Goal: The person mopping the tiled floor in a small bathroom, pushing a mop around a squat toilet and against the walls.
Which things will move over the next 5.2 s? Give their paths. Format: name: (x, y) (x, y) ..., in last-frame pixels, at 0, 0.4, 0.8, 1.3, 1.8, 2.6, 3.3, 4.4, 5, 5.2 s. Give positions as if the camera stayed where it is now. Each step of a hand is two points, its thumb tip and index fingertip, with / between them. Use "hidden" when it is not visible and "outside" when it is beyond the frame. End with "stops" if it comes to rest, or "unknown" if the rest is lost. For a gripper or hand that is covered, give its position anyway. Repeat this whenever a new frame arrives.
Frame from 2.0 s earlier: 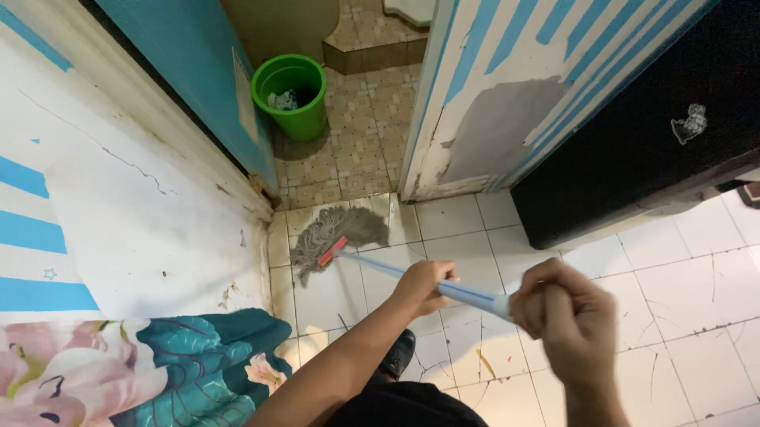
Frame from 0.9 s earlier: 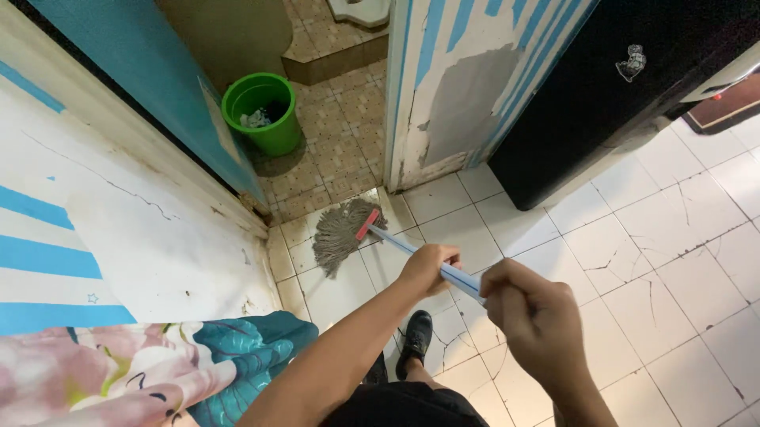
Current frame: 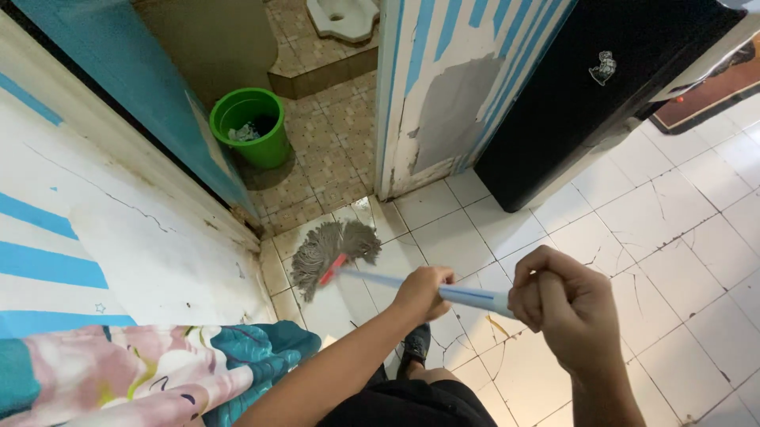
string mop with light blue handle: (389, 281) (410, 280) (398, 295) (389, 261) (370, 262) (373, 263) (345, 289) (352, 266) (413, 234) (418, 246)
left hand: (444, 295)/(446, 289) (457, 296)/(461, 286) (454, 302)/(458, 294) (446, 284)/(445, 277) (430, 280)/(429, 274) (438, 280)/(434, 280) (398, 298)/(403, 292) (403, 272)/(402, 270) (457, 236)/(449, 241) (460, 248)/(454, 251)
right hand: (541, 274)/(519, 287) (554, 282)/(539, 301) (555, 281)/(538, 297) (492, 290)/(478, 303) (489, 282)/(476, 302) (494, 293)/(480, 308) (474, 266)/(462, 282) (451, 270)/(441, 285) (515, 226)/(506, 242) (534, 222)/(527, 239)

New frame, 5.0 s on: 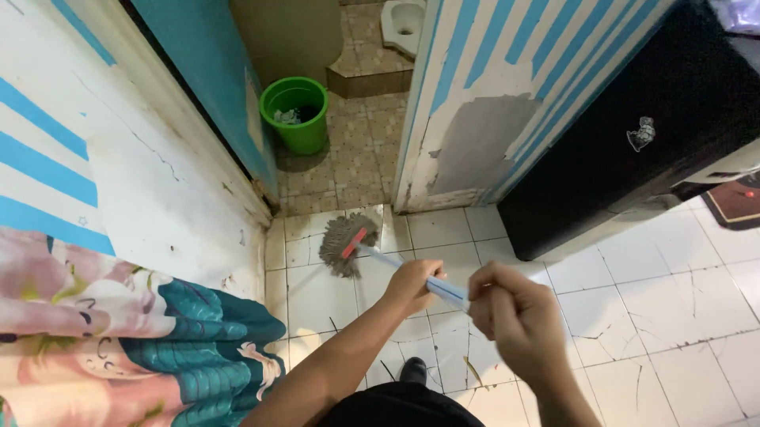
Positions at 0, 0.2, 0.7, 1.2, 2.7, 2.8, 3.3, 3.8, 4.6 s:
string mop with light blue handle: (392, 262) (395, 276) (462, 264) (446, 267) (455, 292) (451, 289) (474, 278) (476, 285) (395, 215)
left hand: (444, 276)/(435, 279) (444, 289)/(438, 290) (501, 288)/(491, 287) (478, 286)/(479, 281) (500, 307)/(501, 298) (488, 302)/(493, 293) (514, 300)/(515, 294) (521, 309)/(527, 302) (439, 223)/(434, 223)
right hand: (490, 289)/(473, 304) (515, 290)/(500, 306) (559, 326)/(547, 333) (574, 304)/(562, 317) (621, 286)/(605, 299) (611, 288)/(596, 303) (622, 318)/(606, 326) (641, 308)/(629, 318) (493, 213)/(480, 225)

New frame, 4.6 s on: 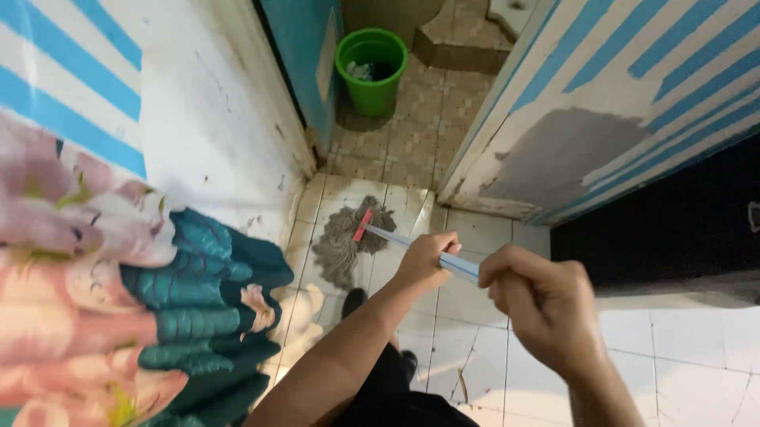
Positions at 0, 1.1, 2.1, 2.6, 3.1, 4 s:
string mop with light blue handle: (404, 241) (347, 171) (362, 251) (455, 276) (490, 258) (370, 152)
left hand: (455, 253)/(450, 252) (411, 211)/(412, 206) (414, 297)/(422, 289) (502, 310)/(505, 305) (528, 272)/(523, 271) (409, 150)/(406, 154)
right hand: (517, 275)/(496, 287) (473, 158)/(445, 161) (507, 307)/(478, 308) (658, 335)/(635, 336) (635, 310)/(619, 328) (461, 88)/(445, 100)

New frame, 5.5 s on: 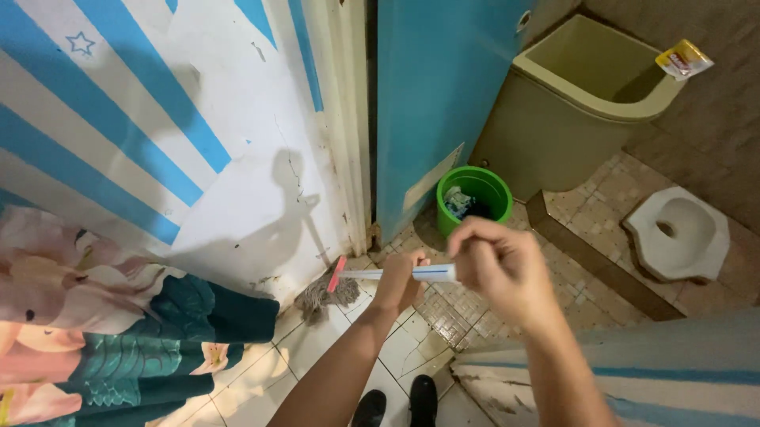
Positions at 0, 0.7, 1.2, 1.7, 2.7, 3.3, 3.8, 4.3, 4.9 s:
string mop with light blue handle: (375, 274) (416, 271) (417, 276) (433, 307) (484, 311) (410, 338) (361, 335) (361, 401) outside
left hand: (427, 264)/(424, 268) (459, 262)/(456, 256) (454, 268)/(452, 262) (469, 286)/(471, 282) (523, 289)/(517, 285) (461, 312)/(460, 305) (421, 312)/(418, 306) (418, 367)/(413, 360) (440, 398)/(439, 387)
right hand: (476, 242)/(455, 256) (530, 235)/(514, 247) (535, 245)/(522, 262) (546, 239)/(534, 254) (626, 271)/(614, 294) (552, 288)/(543, 307) (504, 373)/(481, 390) outside (538, 408)/(521, 425)

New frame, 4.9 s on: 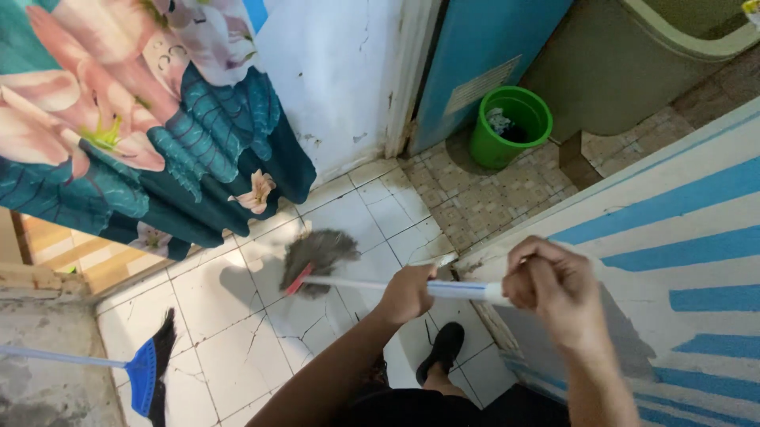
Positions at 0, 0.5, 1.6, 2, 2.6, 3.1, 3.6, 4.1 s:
string mop with light blue handle: (378, 286) (422, 248) (433, 281) (430, 294) (440, 319) (497, 357) (500, 417) outside
left hand: (432, 291)/(433, 281) (470, 264)/(465, 262) (486, 307)/(492, 300) (487, 315)/(490, 312) (492, 341)/(503, 335) (551, 374)/(545, 374) (549, 415)/(545, 415) outside
right hand: (531, 260)/(511, 270) (549, 281)/(523, 292) (621, 312)/(590, 314) (614, 332)/(582, 341) (621, 340)/(591, 346) outside outside outside

